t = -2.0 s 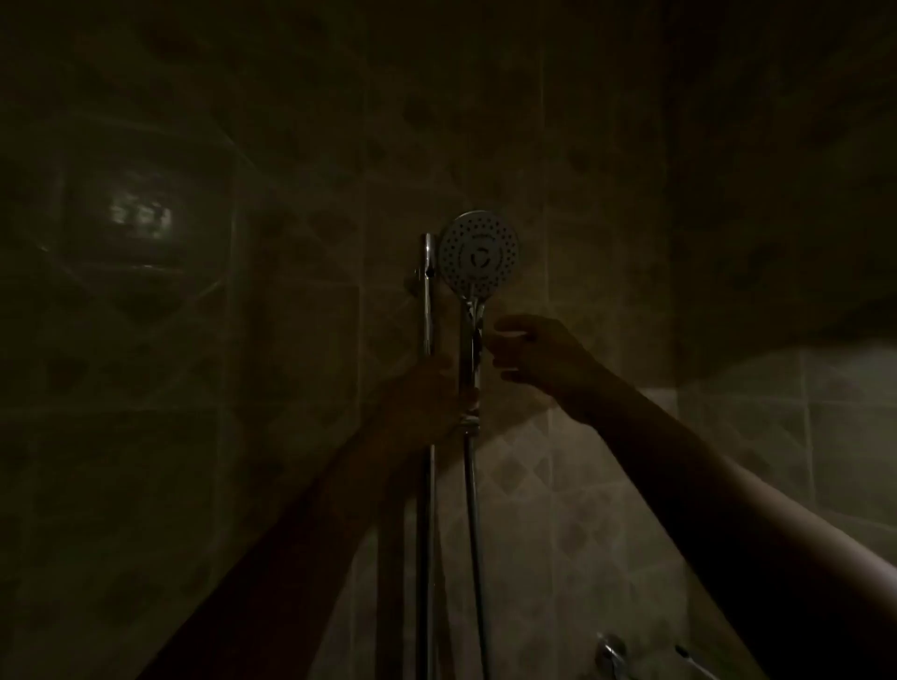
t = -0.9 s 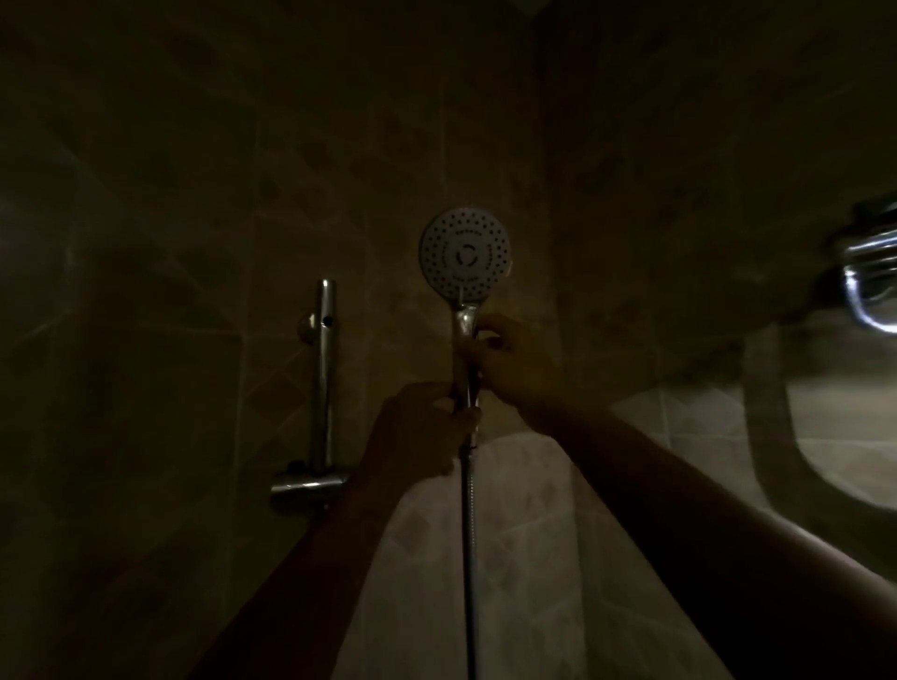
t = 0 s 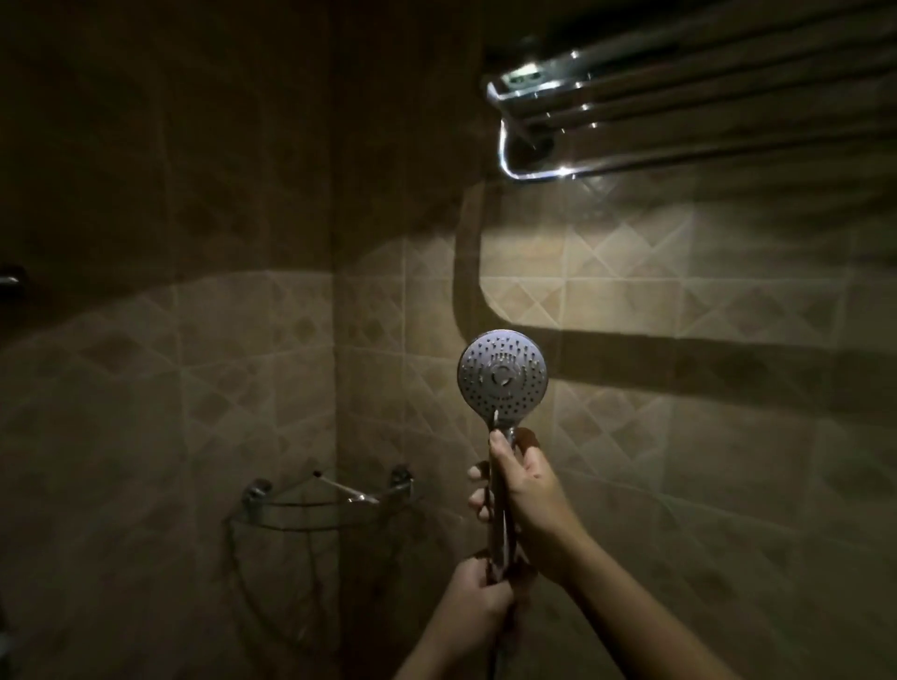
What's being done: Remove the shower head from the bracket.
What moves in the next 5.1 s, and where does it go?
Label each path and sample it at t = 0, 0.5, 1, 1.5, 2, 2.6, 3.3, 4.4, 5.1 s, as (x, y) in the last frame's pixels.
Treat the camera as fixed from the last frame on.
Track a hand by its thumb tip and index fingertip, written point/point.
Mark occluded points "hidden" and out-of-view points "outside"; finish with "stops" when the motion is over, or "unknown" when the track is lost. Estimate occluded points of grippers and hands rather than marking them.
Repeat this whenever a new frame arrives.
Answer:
chrome shower head: (502, 412) (558, 576) (550, 609) (550, 585) (530, 592) (521, 565) (528, 560) (523, 567) (522, 568)
metal shower hose: (496, 656) outside outside outside outside outside outside outside outside
left hand: (536, 582)/(528, 587) outside outside outside outside outside outside outside outside
right hand: (489, 435)/(484, 444) (532, 597)/(534, 628) (513, 637)/(542, 679) (510, 652)/(533, 639) (499, 664)/outside (512, 649)/(519, 626) (531, 623)/(523, 620) (526, 643)/(522, 629) (527, 642)/(514, 623)

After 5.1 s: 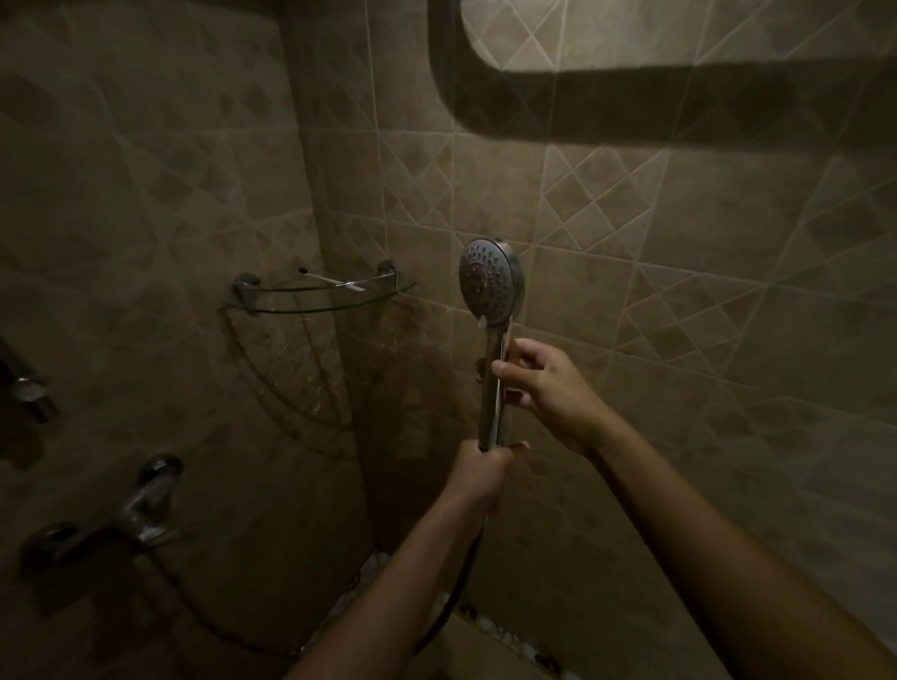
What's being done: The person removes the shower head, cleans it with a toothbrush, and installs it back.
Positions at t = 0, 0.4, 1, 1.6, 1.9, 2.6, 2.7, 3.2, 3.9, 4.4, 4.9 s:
chrome shower head: (495, 314) (503, 307) (516, 314) (501, 315) (502, 317) (514, 317) (513, 319) (520, 324) (501, 320) stops
metal shower hose: (442, 620) (453, 611) (453, 600) (448, 602) (449, 608) (449, 616) stops
left hand: (527, 443)/(506, 441) (529, 440)/(496, 434) (535, 437)/(521, 438) (533, 441)/(499, 444) (524, 444)/(493, 444) (531, 443)/(503, 447) (534, 445)/(490, 443) (534, 446)/(485, 442) (533, 448)/(491, 448) (507, 471)/(521, 476) (517, 456)/(517, 456)
right hand: (495, 365)/(485, 354) (501, 357)/(493, 348) (505, 354)/(498, 353) (488, 361)/(492, 363) (499, 368)/(493, 359) (490, 368)/(499, 363) (490, 374)/(503, 363) (489, 377)/(506, 369) (506, 383)/(496, 360) (498, 377)/(494, 365) (490, 368)/(489, 370)

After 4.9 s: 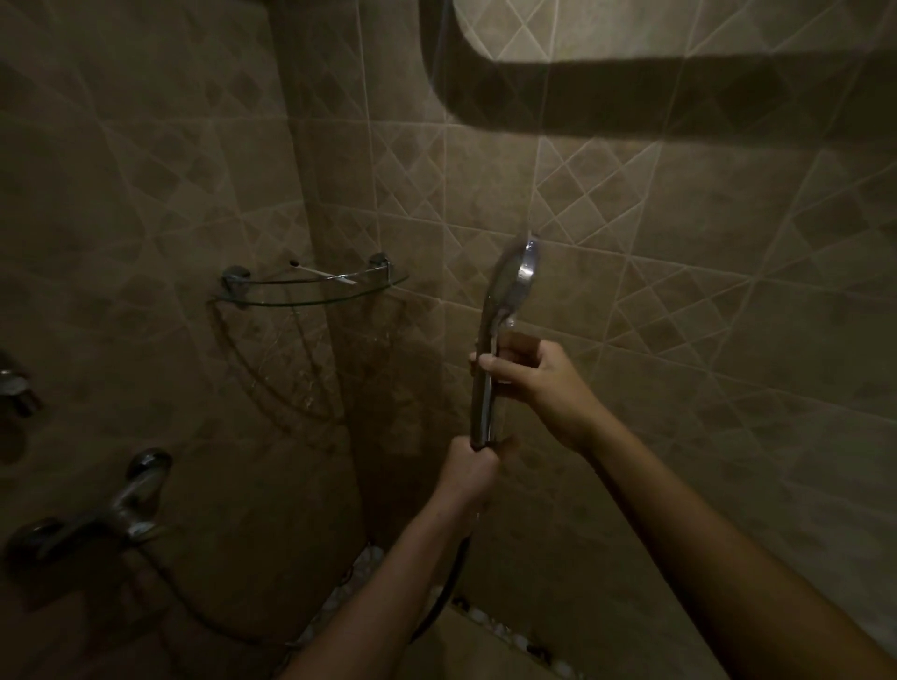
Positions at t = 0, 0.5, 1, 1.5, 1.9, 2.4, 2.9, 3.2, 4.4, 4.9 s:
chrome shower head: (498, 311) (482, 313) (478, 308) (501, 312) (502, 317) (514, 319) (497, 311) (493, 306) (507, 329) (490, 441)
metal shower hose: (437, 607) (436, 609) (434, 607) (438, 608) (442, 607) (434, 601) (432, 587) (427, 581) (405, 596) (311, 583)
left hand: (508, 448)/(509, 448) (512, 436)/(487, 436) (517, 437)/(505, 454) (513, 446)/(496, 443) (513, 454)/(503, 442) (520, 444)/(519, 453) (510, 431)/(502, 438) (508, 426)/(491, 430) (478, 470)/(478, 491) (448, 518)/(435, 533)
right hand: (482, 360)/(481, 363) (462, 362)/(482, 369) (473, 365)/(473, 353) (481, 364)/(490, 369) (486, 374)/(484, 357) (489, 369)/(483, 351) (477, 360)/(487, 355) (469, 357)/(490, 358) (486, 373)/(482, 346) (476, 472)/(476, 461)

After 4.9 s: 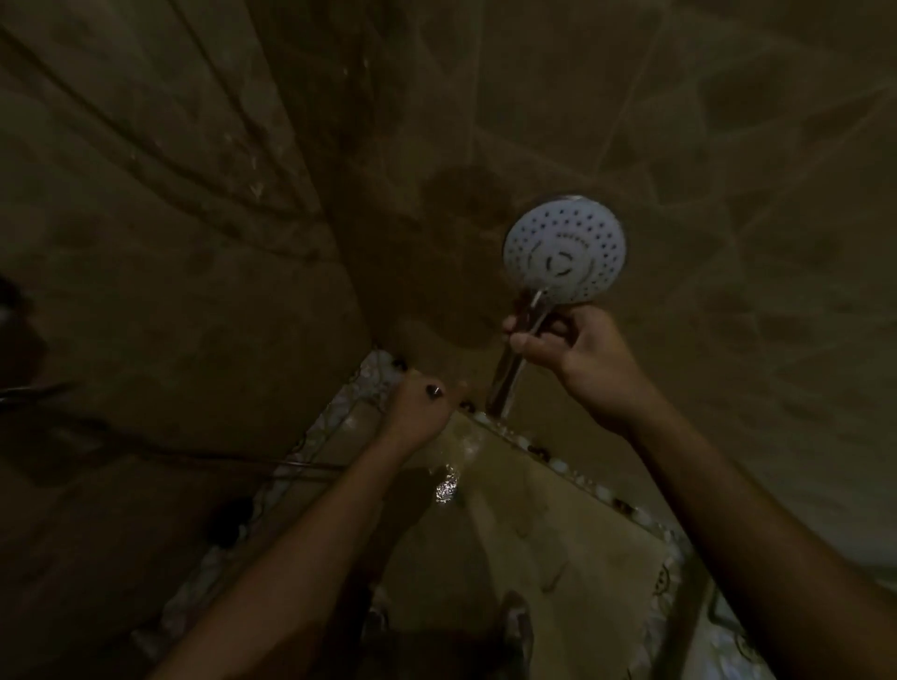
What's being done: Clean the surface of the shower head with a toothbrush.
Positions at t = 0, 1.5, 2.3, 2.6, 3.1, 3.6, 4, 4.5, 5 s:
chrome shower head: (549, 289) (476, 467) (503, 315) (488, 227) outside outside outside outside (491, 38)
metal shower hose: (266, 464) (347, 486) (220, 515) stops
left hand: (463, 386)/(443, 414) (454, 490)/(446, 478) (502, 411)/(508, 398) (501, 372)/(512, 369) (229, 236)/(243, 214) outside outside outside (486, 200)/(473, 151)
right hand: (517, 343)/(518, 320) (472, 487)/(468, 481) (502, 374)/(491, 351) (488, 283)/(478, 264) (132, 89)/(137, 75) outside outside outside outside

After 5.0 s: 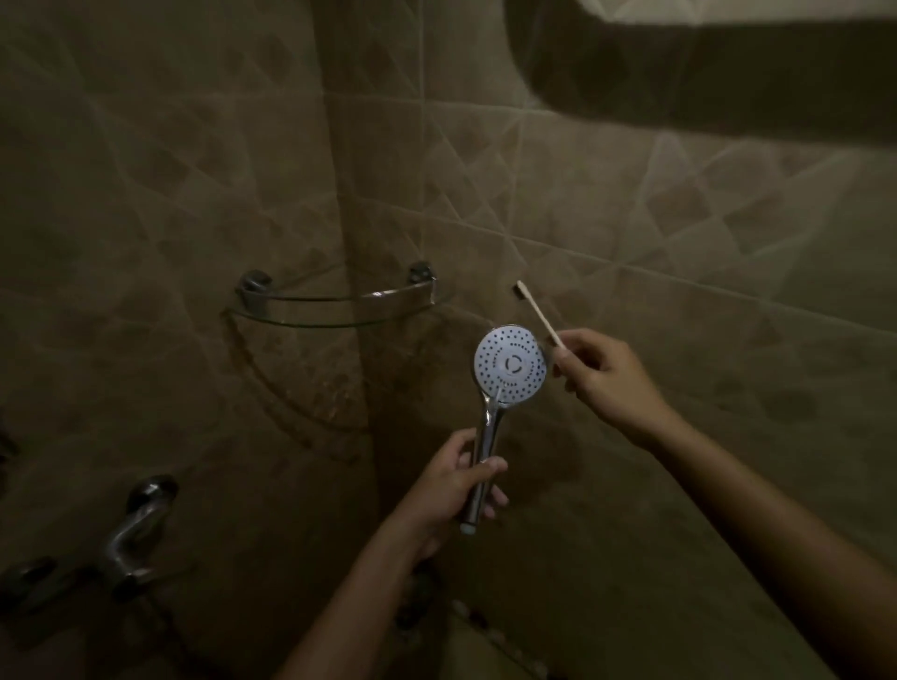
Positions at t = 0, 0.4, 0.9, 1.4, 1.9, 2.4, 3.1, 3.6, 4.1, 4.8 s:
chrome shower head: (502, 394) (592, 519) (587, 580) (535, 587) (523, 584) (519, 584) (520, 589) (525, 590) (519, 582) (519, 584)
pale toothbrush with dark bristles: (545, 322) (623, 512) (609, 572) (567, 544) (545, 566) (551, 565) (547, 578) (589, 534) (557, 594) (560, 587)
left hand: (502, 462)/(495, 435) (579, 550)/(573, 588) (573, 612)/(565, 652) (527, 628)/(514, 666) (513, 624)/(501, 665) (507, 623)/(494, 666) (506, 625)/(493, 670) (512, 624)/(501, 670) (506, 622)/(501, 671) (504, 624)/(502, 671)
right hand: (556, 349)/(542, 342) (649, 525)/(661, 568) (637, 590)/(631, 601) (582, 563)/(573, 569) (562, 581)/(558, 589) (566, 581)/(568, 608) (567, 599)/(570, 616) (602, 560)/(598, 563) (578, 613)/(581, 630) (578, 608)/(580, 622)

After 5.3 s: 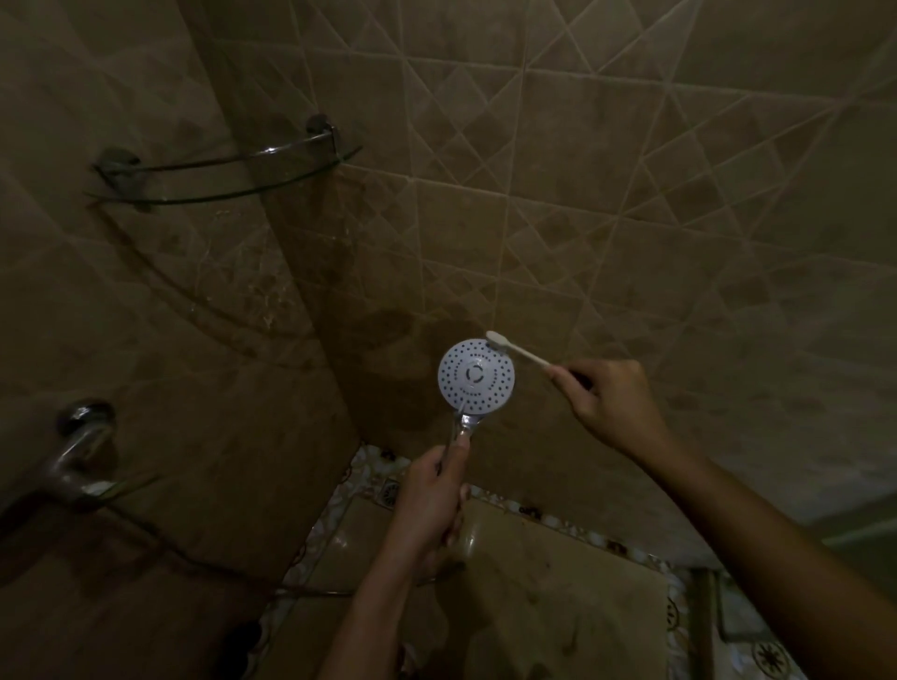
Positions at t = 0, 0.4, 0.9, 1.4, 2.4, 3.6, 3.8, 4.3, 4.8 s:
chrome shower head: (471, 405) (471, 408) (472, 410) (469, 408) (466, 390) (476, 387) (477, 391) (478, 391) (480, 398)
pale toothbrush with dark bristles: (535, 359) (529, 389) (549, 370) (523, 419) (519, 395) (508, 397) (538, 344) (518, 364) (502, 372)
right hand: (547, 369)/(544, 373) (546, 391)/(544, 404) (562, 381)/(562, 390) (546, 422)/(560, 443) (540, 400)/(548, 418) (527, 398)/(537, 415) (550, 355)/(551, 362) (531, 368)/(533, 385) (518, 370)/(526, 385)

